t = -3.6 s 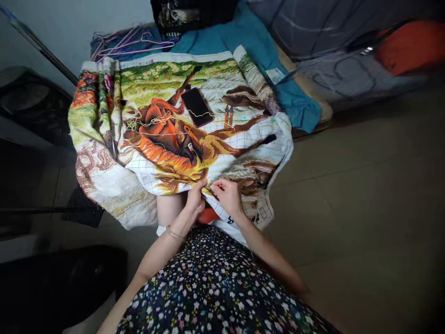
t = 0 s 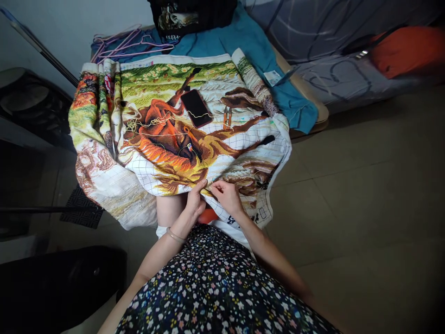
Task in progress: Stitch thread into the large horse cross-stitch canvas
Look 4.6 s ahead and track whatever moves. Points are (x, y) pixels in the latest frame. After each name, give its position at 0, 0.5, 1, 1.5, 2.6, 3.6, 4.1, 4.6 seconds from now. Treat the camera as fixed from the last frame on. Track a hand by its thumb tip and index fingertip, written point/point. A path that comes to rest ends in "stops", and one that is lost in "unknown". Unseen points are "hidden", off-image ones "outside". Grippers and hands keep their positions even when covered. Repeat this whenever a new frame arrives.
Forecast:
needle with pale yellow thread: (209, 187) (214, 177) (377, 143) (213, 185) (209, 186) (274, 165) (332, 147) (360, 135)
right hand: (210, 186)/(209, 190) (215, 172)/(215, 176) (360, 142)/(337, 151) (217, 184)/(212, 185) (211, 185)/(211, 189) unknown

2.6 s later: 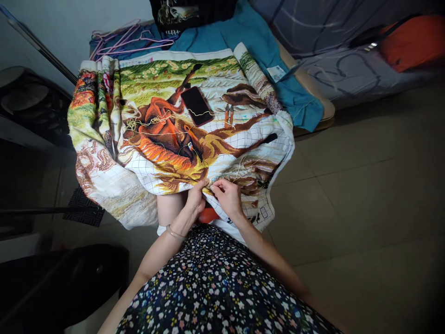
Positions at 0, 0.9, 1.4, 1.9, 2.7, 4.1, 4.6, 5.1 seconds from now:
needle with pale yellow thread: (210, 186) (277, 165) (338, 146) (369, 133) (215, 185) (215, 180) (358, 164) (215, 185)

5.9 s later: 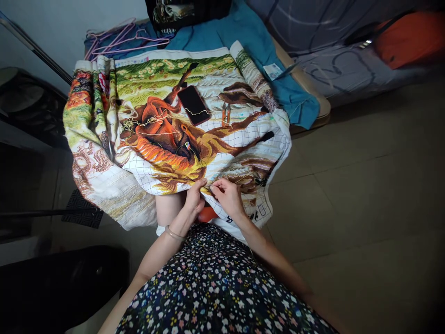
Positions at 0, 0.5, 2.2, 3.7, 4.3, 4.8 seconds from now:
needle with pale yellow thread: (210, 186) (209, 187) (362, 151) (210, 186) (210, 186) (219, 174)
right hand: (212, 185)/(212, 189) (211, 184)/(210, 188) (328, 155)/(313, 166) (212, 185)/(211, 189) (212, 184)/(212, 186) (227, 165)/(227, 168)

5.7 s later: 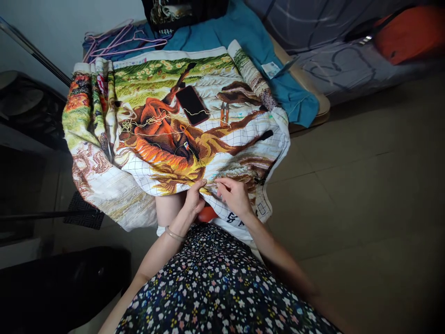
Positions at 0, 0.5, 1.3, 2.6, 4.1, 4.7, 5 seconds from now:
needle with pale yellow thread: (213, 183) (213, 183) (210, 185) (209, 186) (356, 148) (214, 184) (214, 183)
right hand: (218, 184)/(212, 182) (217, 184)/(212, 184) (212, 184)/(211, 188) (213, 183)/(209, 186) (304, 159)/(298, 164) (217, 184)/(212, 183) (217, 184)/(212, 184)

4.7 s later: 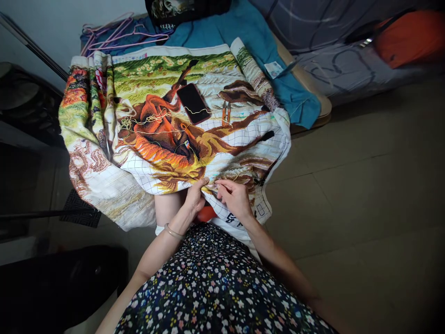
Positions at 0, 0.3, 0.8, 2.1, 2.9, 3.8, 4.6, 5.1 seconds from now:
right hand: (218, 185)/(212, 183) (217, 184)/(212, 184) (214, 184)/(213, 187) (212, 183)/(209, 184) (213, 182)/(209, 184) (213, 184)/(210, 186) (212, 176)/(210, 179) (215, 173)/(213, 176)

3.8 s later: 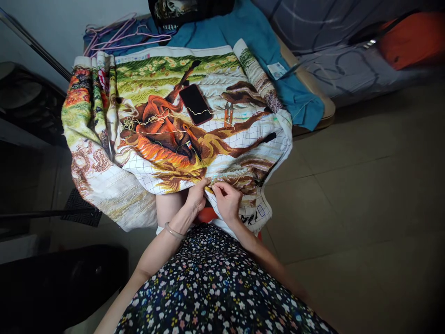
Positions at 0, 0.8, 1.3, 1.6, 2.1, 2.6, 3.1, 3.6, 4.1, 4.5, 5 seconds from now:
needle with pale yellow thread: (211, 186) (213, 181) (216, 180) (216, 182) (217, 187) (216, 185) (215, 185) (212, 188) (215, 182) (248, 162) (367, 156)
right hand: (215, 185)/(212, 187) (214, 177)/(212, 180) (217, 174)/(215, 177) unknown

